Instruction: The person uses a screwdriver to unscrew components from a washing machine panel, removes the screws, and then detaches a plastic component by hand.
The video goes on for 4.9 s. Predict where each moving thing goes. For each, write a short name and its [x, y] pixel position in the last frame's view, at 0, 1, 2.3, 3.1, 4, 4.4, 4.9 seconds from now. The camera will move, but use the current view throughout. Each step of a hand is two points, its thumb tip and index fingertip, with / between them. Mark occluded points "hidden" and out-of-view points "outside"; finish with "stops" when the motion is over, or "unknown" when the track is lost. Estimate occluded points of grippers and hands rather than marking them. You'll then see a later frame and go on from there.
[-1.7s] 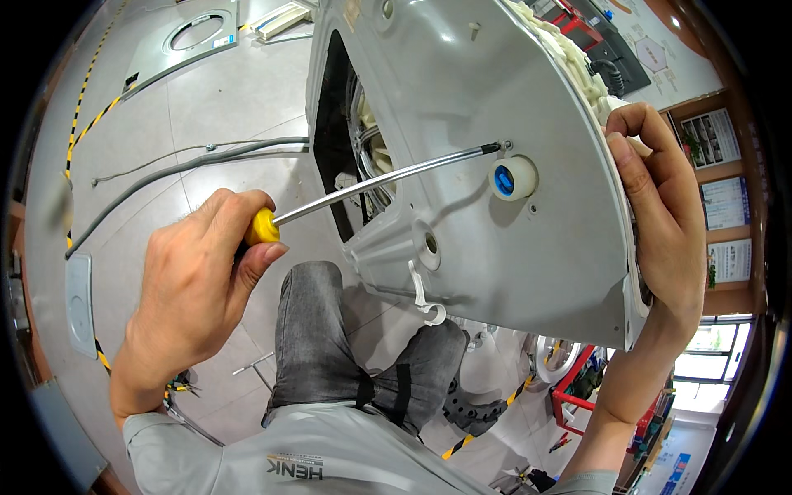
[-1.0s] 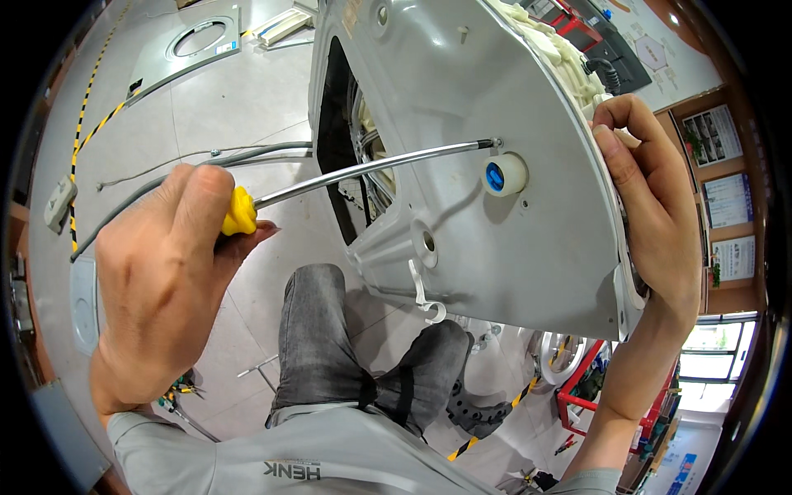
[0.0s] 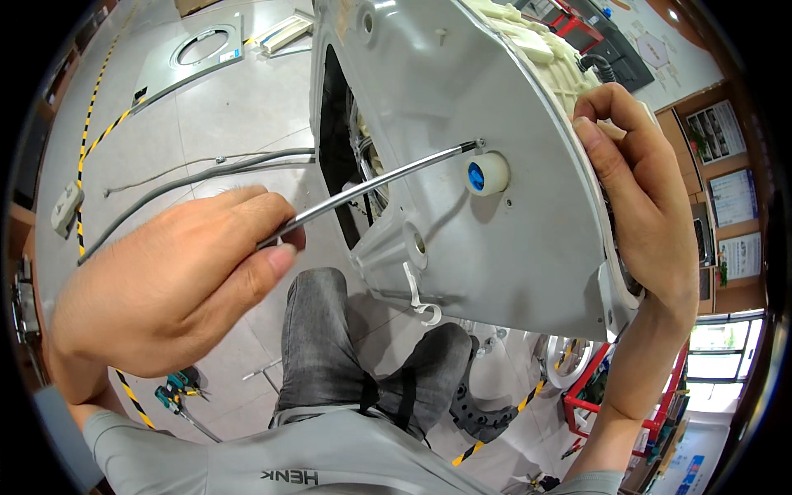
yellow and black screwdriver: [297, 222] [278, 221] [285, 215] [282, 223] [289, 311] [335, 362] [368, 307]
left hand: [291, 256]/[274, 239] [381, 190]/[323, 229] [431, 166]/[384, 191] [432, 171]/[384, 187] [278, 252]/[292, 278] [337, 352]/[349, 374] [364, 317]/[364, 345]
right hand: [579, 127]/[566, 117] [574, 130]/[563, 121] [574, 131]/[562, 119] [572, 129]/[560, 117] [663, 184]/[659, 149] [513, 287]/[537, 251] [514, 254]/[512, 220]

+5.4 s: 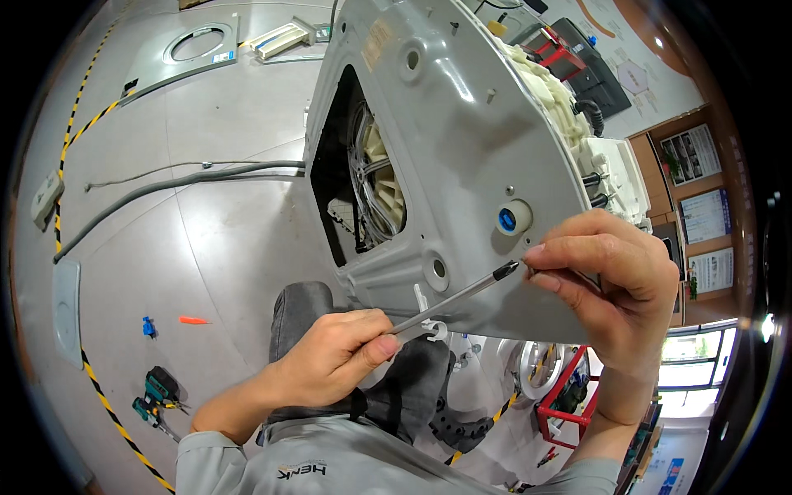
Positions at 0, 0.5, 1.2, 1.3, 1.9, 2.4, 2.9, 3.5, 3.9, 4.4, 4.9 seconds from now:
yellow and black screwdriver: [391, 332] [395, 337] [397, 339] [397, 339] [388, 346] [342, 307] [380, 295] [378, 281] [380, 281] [385, 290] [389, 319]
small silver screw: [525, 260] [525, 269] [536, 277] [536, 277] [552, 265] [484, 243] [523, 252] [519, 239] [518, 236] [523, 239] [528, 244]
left hand: [398, 346]/[382, 353] [401, 351]/[383, 356] [402, 355]/[379, 357] [403, 354]/[380, 357] [391, 358]/[371, 362] [345, 324]/[318, 330] [382, 308]/[354, 310] [378, 291]/[346, 299] [380, 291]/[348, 299] [367, 306]/[348, 308] [410, 331]/[367, 341]
right hand: [539, 283]/[540, 260] [536, 283]/[533, 262] [539, 287]/[536, 265] [540, 286]/[535, 265] [551, 276]/[536, 255] [602, 205]/[605, 154] [579, 222]/[576, 180] [577, 223]/[571, 180] stops

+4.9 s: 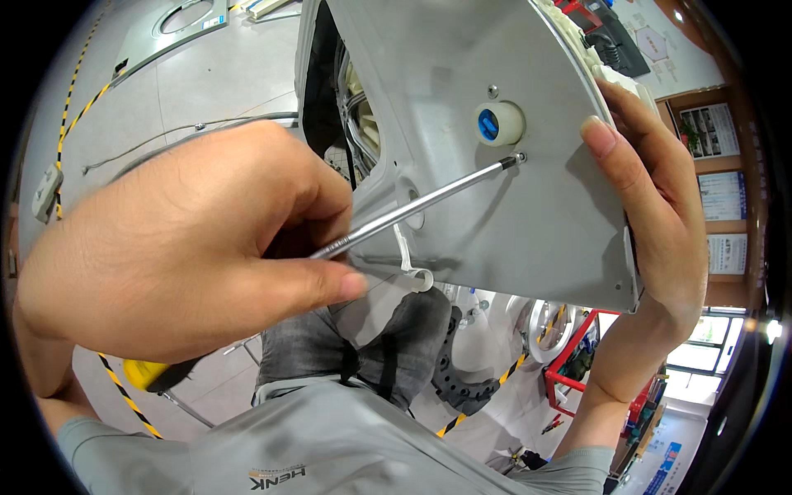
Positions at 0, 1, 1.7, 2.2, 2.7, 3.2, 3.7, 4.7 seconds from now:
yellow and black screwdriver: [322, 255] [403, 109] [398, 176] [414, 167] [411, 167] [423, 162] [325, 269] [313, 269]
left hand: [348, 272]/[296, 284] [447, 158]/[358, 210] [412, 193]/[358, 232] [429, 185]/[374, 220] [432, 181]/[378, 224] [428, 176]/[359, 213] [450, 215]/[390, 254] [496, 193]/[416, 236]
right hand: [590, 130]/[573, 89] [590, 128]/[572, 86] [586, 129]/[570, 91] [584, 131]/[571, 90] [584, 131]/[571, 91] [582, 130]/[573, 92] [578, 132]/[569, 93] [577, 114]/[566, 85]

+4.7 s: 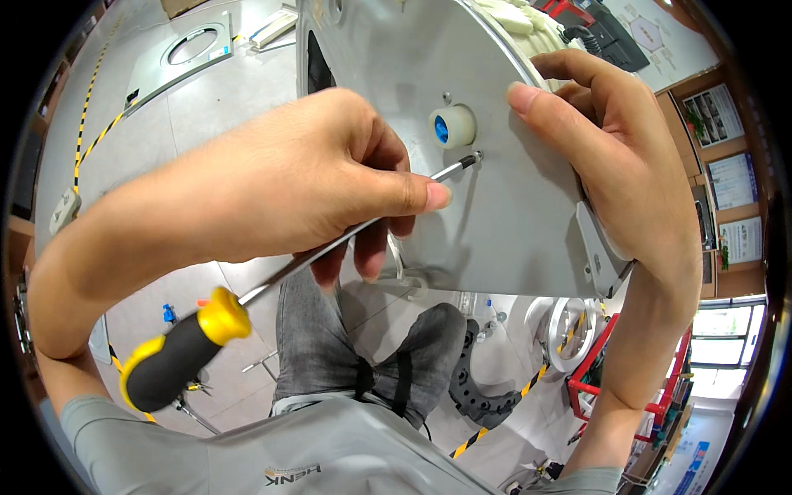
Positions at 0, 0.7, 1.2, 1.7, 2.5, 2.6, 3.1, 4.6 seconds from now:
yellow and black screwdriver: [291, 269] [267, 261] [276, 259] [279, 253] [286, 322] [284, 329] [278, 283] [268, 281]
left hand: [453, 191]/[382, 237] [451, 192]/[396, 210] [449, 177]/[411, 200] [453, 175]/[420, 190] [417, 223]/[393, 222] [425, 231]/[398, 232] [396, 222]/[387, 250] [401, 236]/[387, 227]
right hand: [517, 101]/[521, 79] [520, 103]/[536, 78] [514, 103]/[531, 76] [511, 111]/[533, 78] [295, 368]/[333, 349] [243, 341]/[260, 344] [240, 320]/[233, 295] [298, 244]/[281, 255]

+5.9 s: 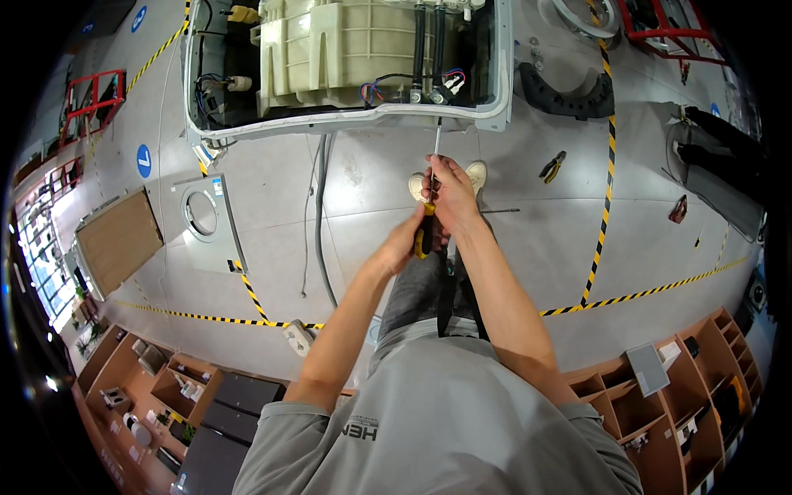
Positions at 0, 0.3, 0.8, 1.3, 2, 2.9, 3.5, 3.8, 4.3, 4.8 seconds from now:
yellow and black screwdriver: [432, 194] [433, 203] [424, 204] [414, 215] [428, 191] [438, 196] [440, 193] [444, 194] [445, 193] [437, 191]
left hand: [419, 204]/[438, 217] [426, 224]/[440, 232] [421, 223]/[428, 242] [412, 235]/[420, 251] [427, 212]/[432, 230] [425, 209]/[447, 227] [440, 213]/[447, 219] [452, 212]/[430, 212] [437, 204]/[447, 210] [432, 209]/[429, 210]
right hand: [434, 160]/[429, 166] [433, 169]/[431, 176] [439, 125]/[436, 126] [443, 122]/[445, 119] [442, 131]/[441, 126] [435, 126]/[440, 124] [438, 132]/[437, 135] [443, 128]/[444, 125] [442, 129]/[443, 132] [476, 90]/[457, 70]

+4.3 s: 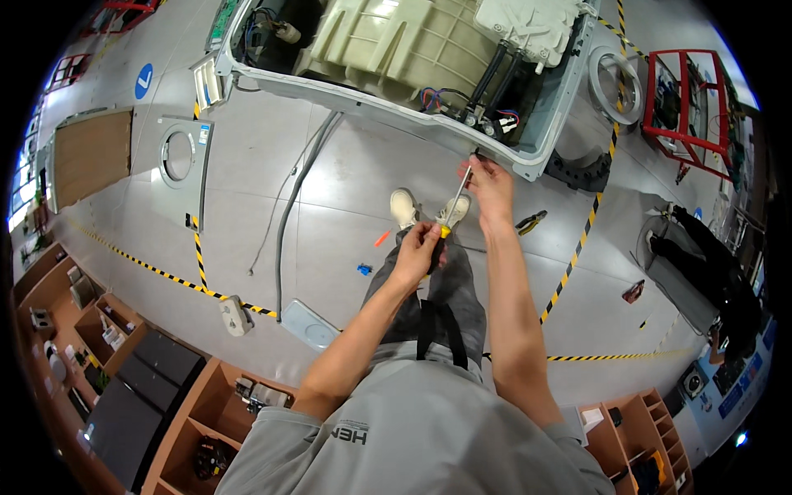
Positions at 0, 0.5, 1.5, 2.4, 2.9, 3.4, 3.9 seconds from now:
yellow and black screwdriver: [449, 217] [440, 212] [352, 233] [319, 185] [258, 134] [185, 90] [158, 64]
left hand: [438, 225]/[443, 233] [431, 227]/[425, 228] [348, 257]/[352, 255] [331, 209]/[331, 225] [255, 157]/[256, 178] [187, 93]/[196, 119] [158, 66]/[160, 86]
right hand: [469, 158]/[466, 160] [519, 135]/[511, 112] [456, 134]/[464, 101] [398, 167]/[409, 164] [271, 166]/[282, 159] [289, 101]/[302, 99] [241, 82]/[258, 71]

